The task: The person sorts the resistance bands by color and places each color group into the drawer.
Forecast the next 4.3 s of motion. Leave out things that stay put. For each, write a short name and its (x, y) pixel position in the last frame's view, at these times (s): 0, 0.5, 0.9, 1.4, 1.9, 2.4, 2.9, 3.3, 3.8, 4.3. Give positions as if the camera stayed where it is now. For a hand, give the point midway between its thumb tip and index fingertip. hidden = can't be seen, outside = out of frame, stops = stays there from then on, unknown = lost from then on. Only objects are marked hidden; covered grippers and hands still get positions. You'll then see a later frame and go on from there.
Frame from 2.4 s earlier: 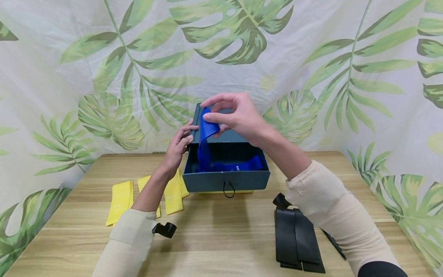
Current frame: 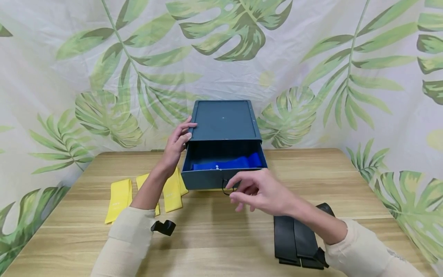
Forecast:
top teal drawer: (224, 176) (225, 176) (225, 169) (224, 150) stops
middle teal drawer: hidden hidden hidden (223, 170) (223, 170) (224, 172) (224, 185) (224, 194) stops
right hand: (223, 194) (220, 197) (219, 188) (218, 162) (213, 185) (215, 184) (216, 200) (217, 212) (233, 201) (272, 178)

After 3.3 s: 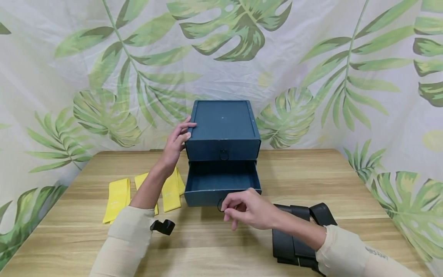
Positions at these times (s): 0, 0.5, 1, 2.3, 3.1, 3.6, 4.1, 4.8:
black resistance band: (282, 240) (282, 240) (282, 240) (278, 207) (285, 167) (284, 162) (267, 155) (217, 161)
right hand: (216, 212) (232, 200) (271, 178) (272, 182) (284, 145) (287, 138) (273, 133) (216, 141)

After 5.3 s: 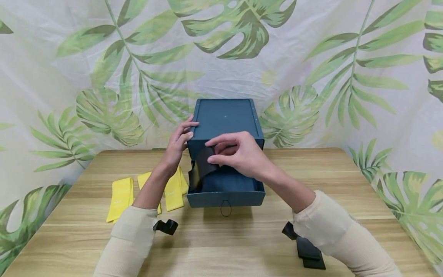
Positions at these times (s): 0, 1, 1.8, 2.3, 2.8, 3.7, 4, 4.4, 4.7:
black resistance band: (201, 168) (233, 183) stops
black resistance band: (309, 251) (309, 251) (309, 251) (309, 251) (309, 238) (300, 223) (300, 221) (300, 217) (301, 200)
right hand: (201, 154) (238, 171) (278, 183) (286, 200) (288, 208) (283, 188) (283, 183) (284, 178) (281, 169)

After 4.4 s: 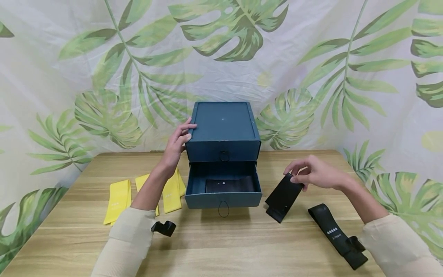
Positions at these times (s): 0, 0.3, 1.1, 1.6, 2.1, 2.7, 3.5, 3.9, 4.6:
black resistance band: (284, 197) (281, 183) (272, 161) (258, 152) (231, 151) (206, 169) (225, 180) stops
right hand: (279, 178) (277, 168) (268, 145) (259, 133) (228, 133) (203, 155) (226, 169) (232, 171) (241, 171)

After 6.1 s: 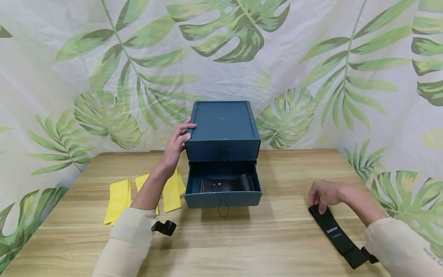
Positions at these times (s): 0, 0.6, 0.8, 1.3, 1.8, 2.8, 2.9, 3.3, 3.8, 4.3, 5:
black resistance band: (336, 234) (326, 227) (317, 222) (293, 203) (286, 188) (281, 177) (282, 177) (283, 176) (273, 166) (249, 155) (206, 154)
right hand: (308, 209) (297, 202) (291, 197) (279, 177) (279, 166) (279, 165) (277, 162) (280, 155) (273, 147) (249, 140) (203, 140)

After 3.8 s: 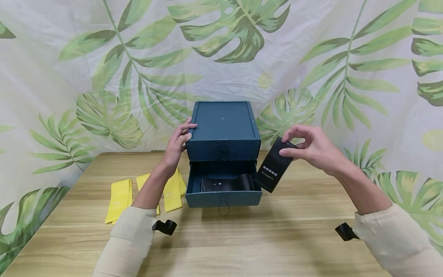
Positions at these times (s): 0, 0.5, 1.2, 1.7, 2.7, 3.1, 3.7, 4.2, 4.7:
middle teal drawer: (224, 195) (224, 195) (224, 195) (224, 195) (224, 195) (224, 195) (224, 195) (224, 195) (224, 174)
black resistance band: (273, 165) (249, 155) (206, 154) (202, 164) (227, 184) (229, 184) (230, 183) (230, 183) hidden
right hand: (273, 147) (250, 139) (203, 139) (194, 148) (232, 175) (235, 178) (218, 220) (219, 214) (218, 186)

